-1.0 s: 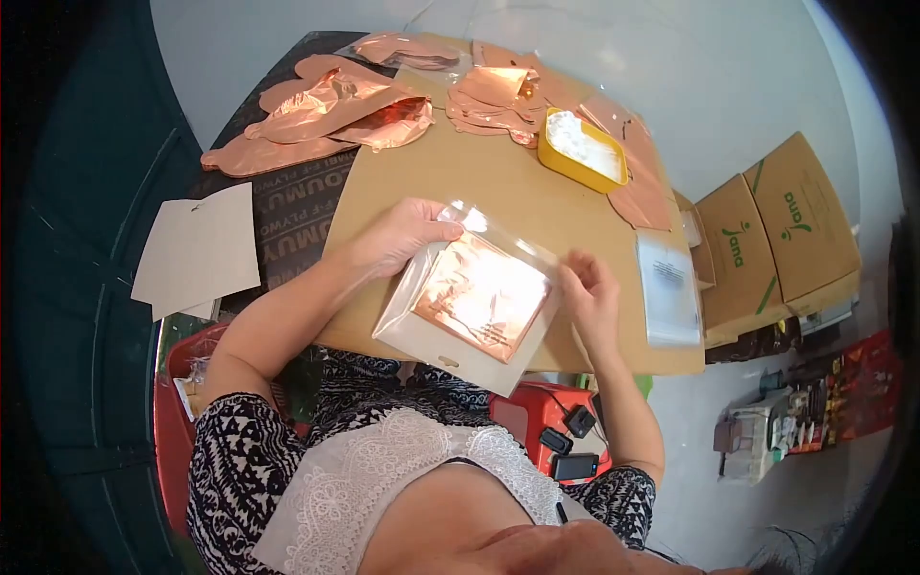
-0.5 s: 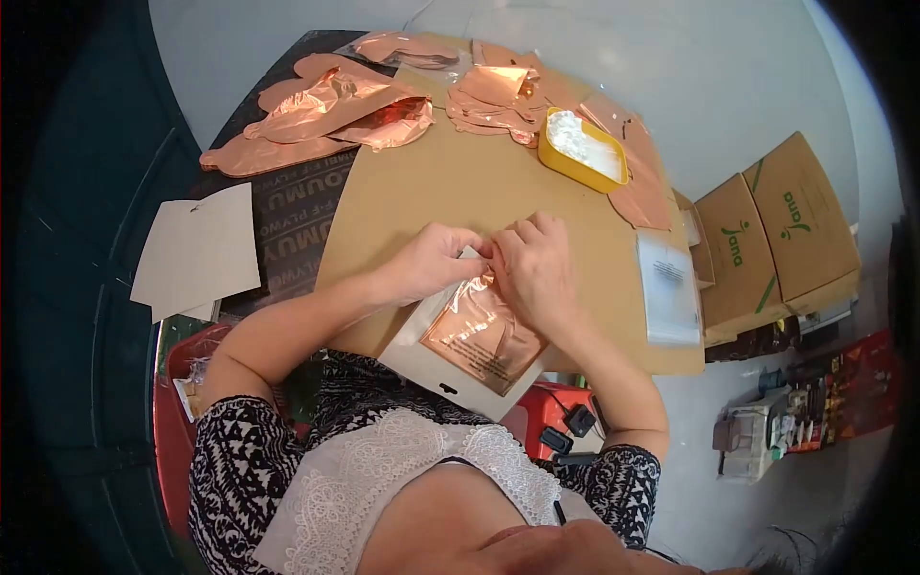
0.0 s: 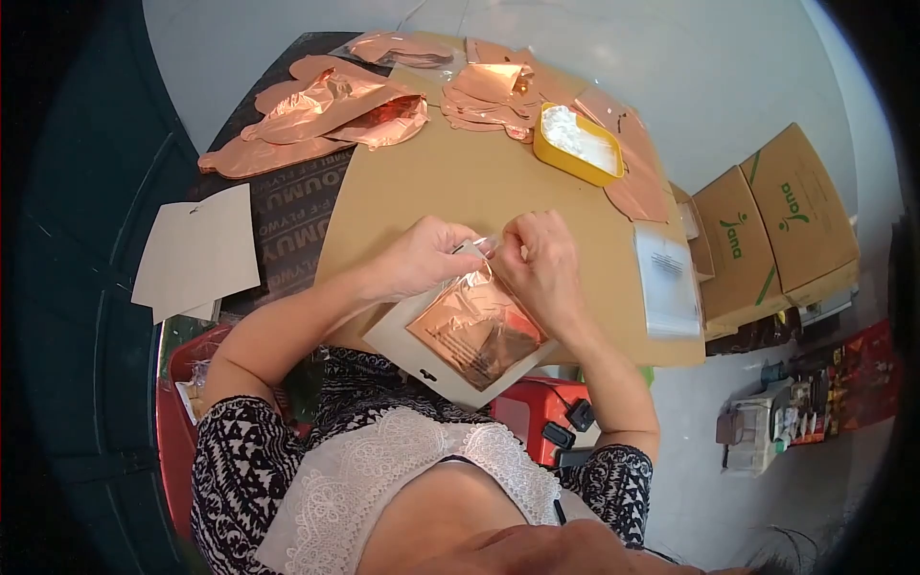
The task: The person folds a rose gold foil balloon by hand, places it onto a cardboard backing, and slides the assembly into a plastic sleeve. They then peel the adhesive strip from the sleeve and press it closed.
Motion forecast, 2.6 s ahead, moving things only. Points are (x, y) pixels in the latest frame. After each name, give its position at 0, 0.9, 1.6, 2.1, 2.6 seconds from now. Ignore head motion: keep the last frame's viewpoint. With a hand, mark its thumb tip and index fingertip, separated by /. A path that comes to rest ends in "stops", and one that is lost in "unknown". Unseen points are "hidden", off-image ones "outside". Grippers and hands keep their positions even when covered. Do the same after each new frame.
plastic sleeve with rose gold balloon and cardboard backing: (469, 328) (459, 341) (455, 343) (461, 351) (637, 270)
left hand: (480, 265)/(491, 262) (414, 265)/(427, 252) (402, 280)/(402, 270) (411, 282)/(424, 236) (414, 233)/(431, 217)
right hand: (511, 239)/(518, 240) (539, 325)/(508, 282) (586, 312)/(577, 328) (529, 327)/(526, 333) (697, 322)/(689, 318)

